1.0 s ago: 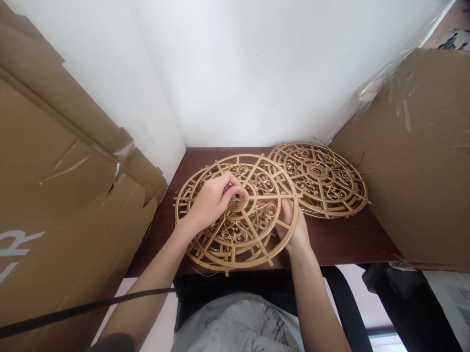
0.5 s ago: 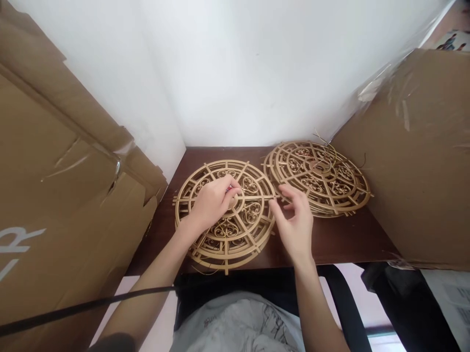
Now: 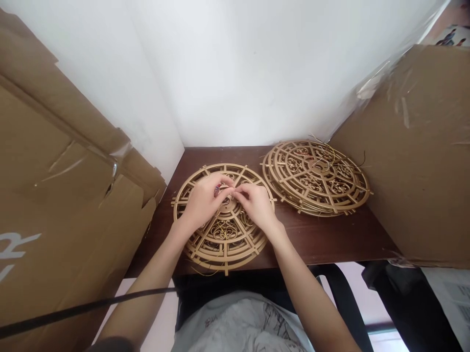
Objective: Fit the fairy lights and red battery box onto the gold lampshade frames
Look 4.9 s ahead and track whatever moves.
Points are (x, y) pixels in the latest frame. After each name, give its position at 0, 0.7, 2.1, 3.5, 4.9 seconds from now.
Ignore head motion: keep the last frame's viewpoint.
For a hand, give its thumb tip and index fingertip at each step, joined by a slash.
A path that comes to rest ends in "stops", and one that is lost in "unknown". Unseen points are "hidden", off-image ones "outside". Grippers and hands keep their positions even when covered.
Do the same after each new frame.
small red battery box: (218, 190) hidden hidden (197, 177) hidden
thin gold fairy light wire: (231, 193) (229, 198) (238, 191) (226, 186) (247, 183)
left hand: (232, 188)/(233, 187) (219, 210)/(220, 213) (221, 210)/(220, 212) (222, 184)/(221, 184) (230, 200)/(229, 206)
right hand: (234, 193)/(233, 199) (238, 188)/(235, 196) (251, 183)/(251, 182) (232, 191)/(229, 191) (263, 174)/(262, 180)

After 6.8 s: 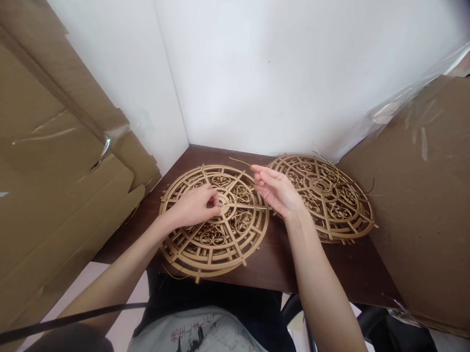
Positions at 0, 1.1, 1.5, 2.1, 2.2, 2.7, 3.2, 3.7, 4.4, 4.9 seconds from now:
round gold lattice lampshade frame: (219, 206) (219, 203) (217, 202) (220, 197) (222, 195) (228, 178) stops
thin gold fairy light wire: (248, 166) (256, 177) (246, 181) (252, 177) (254, 176) (260, 171) (256, 171) stops
left hand: (219, 206)/(214, 210) (219, 198)/(216, 204) (217, 196)/(215, 202) (226, 188)/(224, 191) (228, 189)/(227, 192) (228, 175)/(228, 180) (222, 172)/(221, 177) (220, 176)/(225, 181) (222, 170)/(225, 173) (227, 174)/(224, 171)
right hand: (258, 176)/(255, 167) (262, 172)/(258, 164) (256, 176)/(249, 178) (263, 168)/(257, 170) (265, 166)/(262, 169) (274, 165)/(268, 165) stops

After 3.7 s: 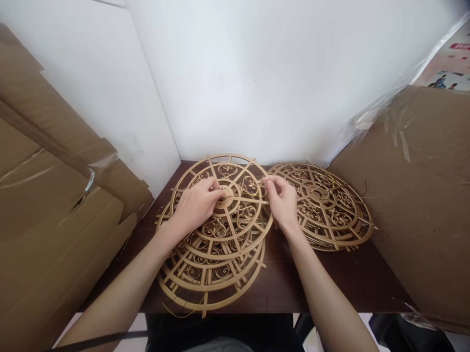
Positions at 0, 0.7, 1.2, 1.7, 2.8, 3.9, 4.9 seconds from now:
small red battery box: hidden hidden hidden (212, 196) (202, 189) hidden hidden
left hand: (218, 195)/(223, 198) (220, 189)/(223, 191) (226, 193)/(222, 190) (223, 195)/(221, 199) (218, 187)/(217, 190) (220, 190)/(215, 197) (189, 173)/(185, 174)

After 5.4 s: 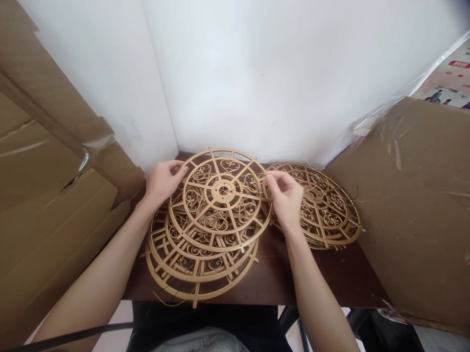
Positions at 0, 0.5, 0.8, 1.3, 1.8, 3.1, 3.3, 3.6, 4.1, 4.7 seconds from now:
round gold lattice lampshade frame: (223, 192) (224, 193) (222, 200) (222, 200) (222, 200) (219, 201) (221, 201) (219, 209) (213, 208) (219, 202)
small red battery box: hidden hidden hidden hidden hidden (163, 199) (162, 199) (157, 193) (148, 183) hidden
thin gold fairy light wire: (253, 183) (245, 187) (244, 189) (243, 188) (240, 190) (226, 191) (228, 190) (225, 199) (220, 191) hidden
left hand: (189, 168)/(187, 168) (188, 171)/(187, 170) (189, 177)/(186, 177) (224, 200)/(221, 201) (216, 188)/(217, 177) (209, 183)/(203, 186) (208, 182)/(203, 186) (201, 178)/(200, 180) (203, 172)/(198, 170) (167, 154)/(166, 151)
right hand: (269, 176)/(265, 175) (252, 184)/(248, 186) (251, 189)/(246, 189) (254, 184)/(250, 186) (249, 189)/(245, 193) (234, 187)/(236, 196) (235, 188)/(233, 192) (230, 196)/(227, 200) (217, 205)/(219, 212) (223, 201)/(224, 213)

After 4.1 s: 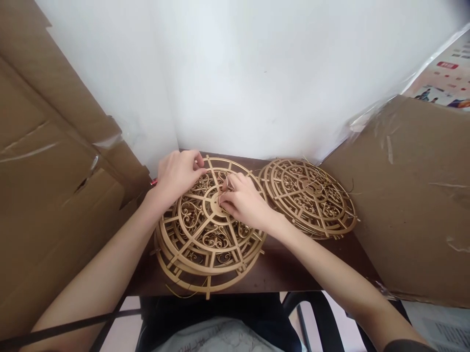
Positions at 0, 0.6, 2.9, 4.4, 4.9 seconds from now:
round gold lattice lampshade frame: (220, 204) (225, 198) (227, 193) (222, 190) (222, 192)
left hand: (208, 169)/(203, 168) (179, 152)/(176, 149) unknown
right hand: (224, 201)/(226, 208) (230, 197)/(230, 209) (250, 258)/(244, 220) (253, 231)/(245, 224) (249, 233)/(243, 227)

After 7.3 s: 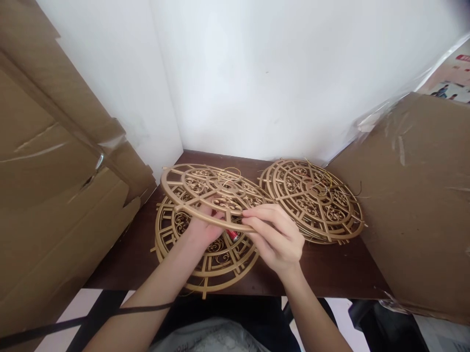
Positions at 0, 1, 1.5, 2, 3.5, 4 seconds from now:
round gold lattice lampshade frame: (218, 193) (218, 193) (226, 189) (228, 185) (233, 185) (232, 184)
small red battery box: (231, 234) (121, 243) hidden hidden hidden hidden
left hand: (223, 199)/(218, 199) (157, 232)/(144, 204) (191, 193)/(203, 183) (198, 186)/(210, 183) (204, 189)/(218, 184) (203, 185)/(215, 183)
right hand: (247, 228)/(242, 223) (250, 226)/(248, 223) (249, 249)/(243, 250) (193, 206)/(185, 196) unknown

